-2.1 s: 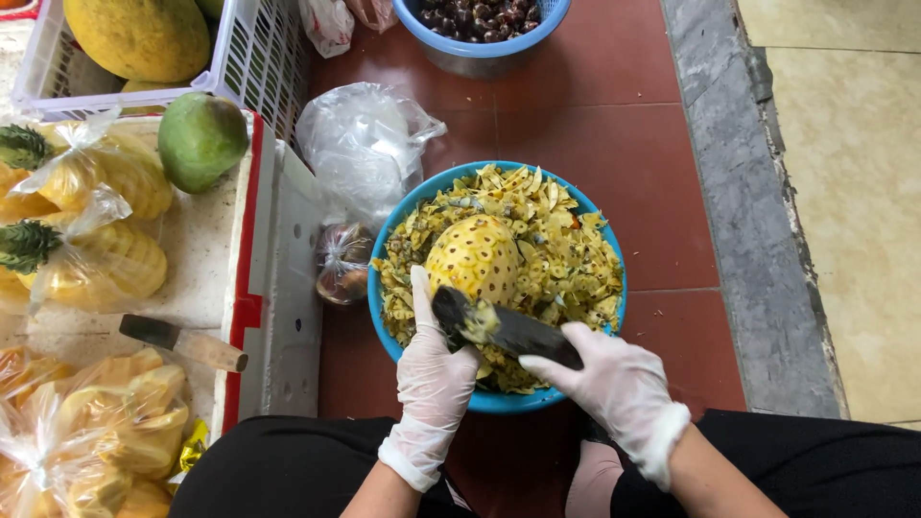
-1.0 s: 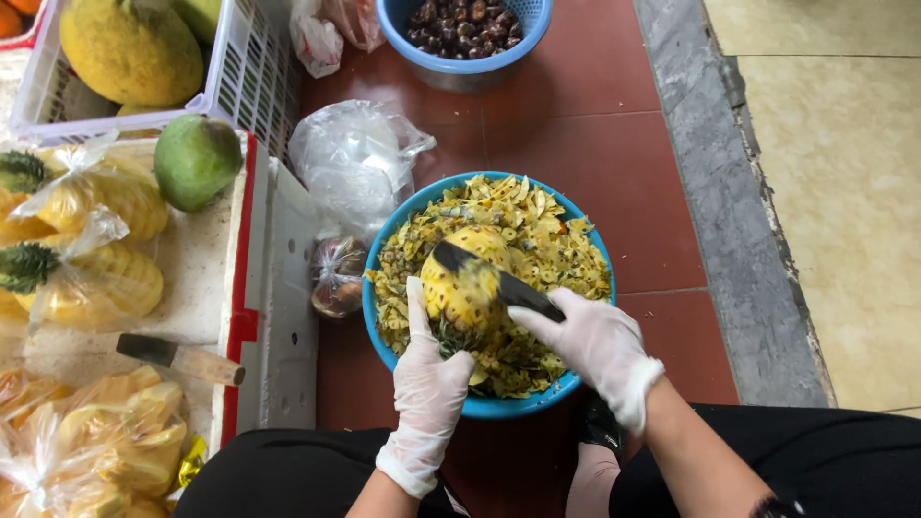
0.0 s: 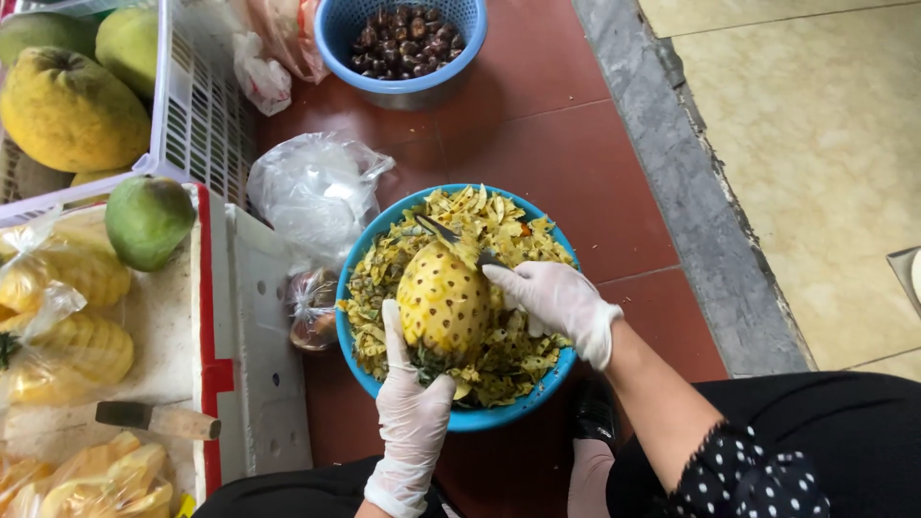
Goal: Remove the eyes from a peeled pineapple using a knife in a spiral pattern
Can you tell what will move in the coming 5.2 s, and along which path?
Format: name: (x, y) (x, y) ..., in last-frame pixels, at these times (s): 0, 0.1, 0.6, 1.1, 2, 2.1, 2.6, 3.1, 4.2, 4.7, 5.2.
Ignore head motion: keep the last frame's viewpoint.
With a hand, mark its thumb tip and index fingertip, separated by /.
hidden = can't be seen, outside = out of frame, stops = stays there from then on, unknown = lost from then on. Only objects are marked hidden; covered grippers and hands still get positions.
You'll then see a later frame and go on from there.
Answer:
peeled pineapple: (442, 301) (439, 300) (444, 303) (451, 307) (454, 306) (450, 305) (447, 303) (462, 310) (459, 306) stops
black-bladed peeling knife: (463, 248) (463, 247) (503, 251) (489, 255) (519, 263) (527, 287) (482, 238) (532, 269) (527, 284) (526, 316) (505, 322)
left hand: (442, 383)/(379, 306) (438, 380)/(376, 306) (443, 378)/(381, 306) (449, 382)/(386, 304) (451, 386)/(390, 307) (447, 385)/(388, 304) (444, 383)/(386, 304) (458, 385)/(401, 305) (445, 386)/(406, 307) (454, 378)/(398, 299) (452, 382)/(398, 299)
right hand: (484, 269)/(514, 305) (482, 261)/(508, 306) (513, 263)/(523, 321) (512, 281)/(536, 316) (546, 281)/(557, 330) (546, 310)/(575, 342) (510, 262)/(527, 308) (564, 291)/(570, 334) (547, 309)/(570, 327) (551, 344)/(569, 339) (533, 351)/(553, 338)

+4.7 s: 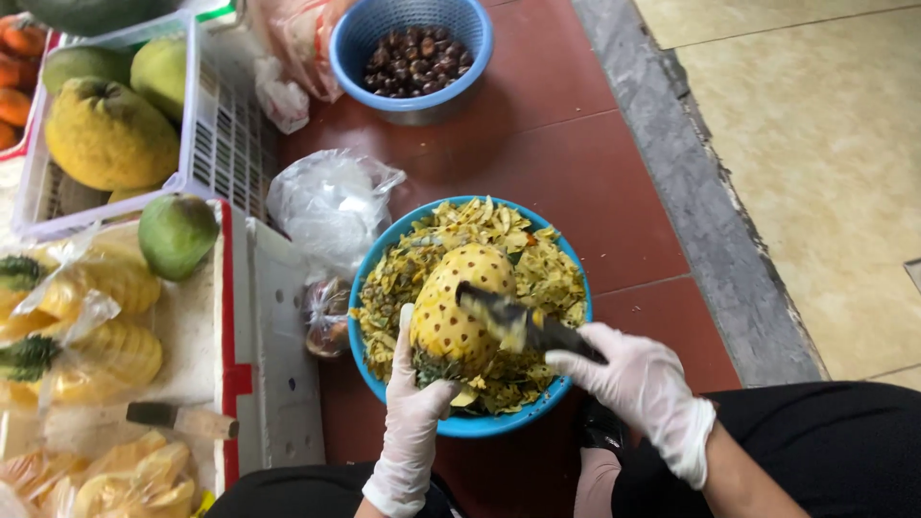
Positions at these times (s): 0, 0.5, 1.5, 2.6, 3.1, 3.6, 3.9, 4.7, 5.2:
peeled pineapple: (462, 307) (463, 311) (493, 327) (415, 319) (411, 309) (424, 312) (419, 307) (429, 312) (444, 317)
black-bladed peeling knife: (528, 325) (508, 330) (520, 245) (456, 313) (482, 349) (478, 285) (481, 349) (475, 315) (486, 294)
left hand: (457, 384)/(405, 309) (456, 389)/(404, 308) (484, 419)/(404, 332) (442, 387)/(425, 355) (438, 382)/(422, 351) (438, 388)/(444, 359) (435, 386)/(441, 373) (441, 394)/(453, 358) (449, 401)/(452, 354)
right hand: (552, 352)/(572, 348) (534, 359)/(557, 347) (538, 271)/(482, 276) (474, 349)/(508, 348) (501, 380)/(529, 352) (500, 314)/(510, 345) (501, 382)/(526, 347) (494, 347)/(530, 329) (503, 330)/(535, 324)

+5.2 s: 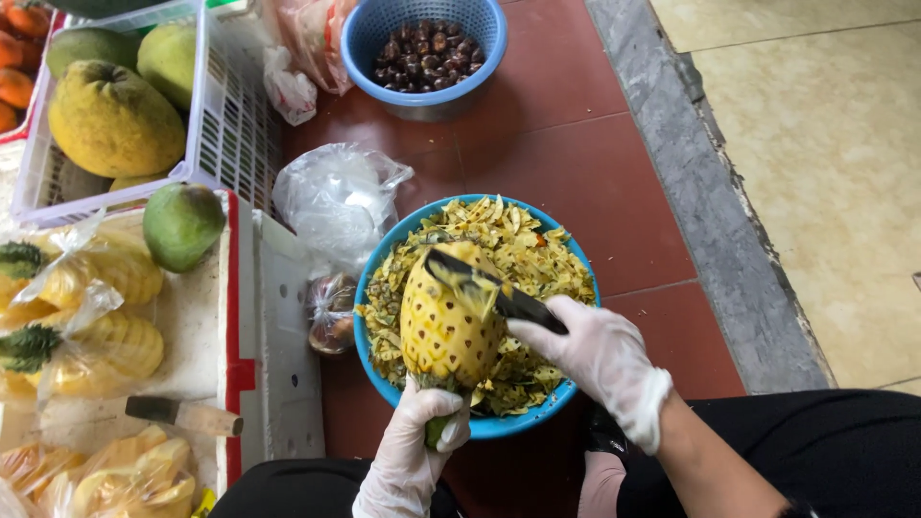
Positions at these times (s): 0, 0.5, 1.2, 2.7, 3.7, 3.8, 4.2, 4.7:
black-bladed peeling knife: (497, 294) (502, 260) (520, 376) (496, 316) (478, 270) (482, 274) (497, 276) (525, 265)
left hand: (457, 401)/(460, 353) (456, 408)/(460, 354) (453, 392)/(429, 345) (457, 387)/(432, 343) (463, 395)/(417, 331) (463, 396)/(420, 332) (454, 404)/(419, 332) (454, 406)/(433, 339)
right hand: (513, 330)/(545, 325) (515, 286)/(542, 320) (545, 410)/(564, 370) (518, 340)/(534, 361) (504, 290)/(515, 332) (507, 301)/(529, 336) (540, 324)/(527, 316) (547, 284)/(535, 346)

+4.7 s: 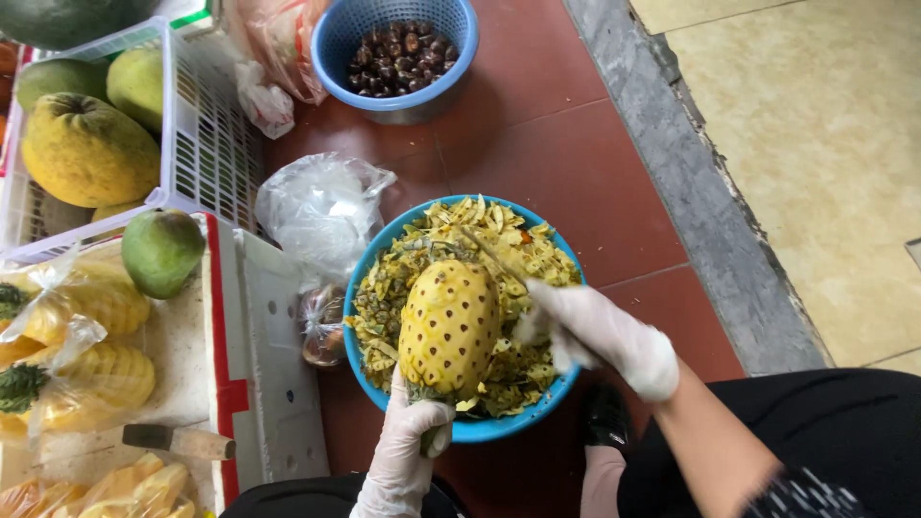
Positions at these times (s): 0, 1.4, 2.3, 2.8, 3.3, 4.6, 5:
peeled pineapple: (449, 328) (450, 324) (448, 318) (438, 315) (441, 314) (422, 318) (419, 321)
black-bladed peeling knife: (504, 265) (508, 294) (503, 334) (507, 359) (514, 362) (514, 379) (502, 364)
left hand: (445, 412)/(422, 345) (449, 409)/(443, 348) (453, 400)/(444, 358) (450, 393)/(431, 366) (451, 394)/(433, 359) (446, 380)/(390, 336) (445, 391)/(382, 342)
right hand: (527, 283)/(521, 346) (530, 319)/(542, 339) (522, 369)/(554, 344) (527, 389)/(553, 357) (534, 391)/(552, 364) (537, 411)/(555, 363) (521, 395)/(545, 358)

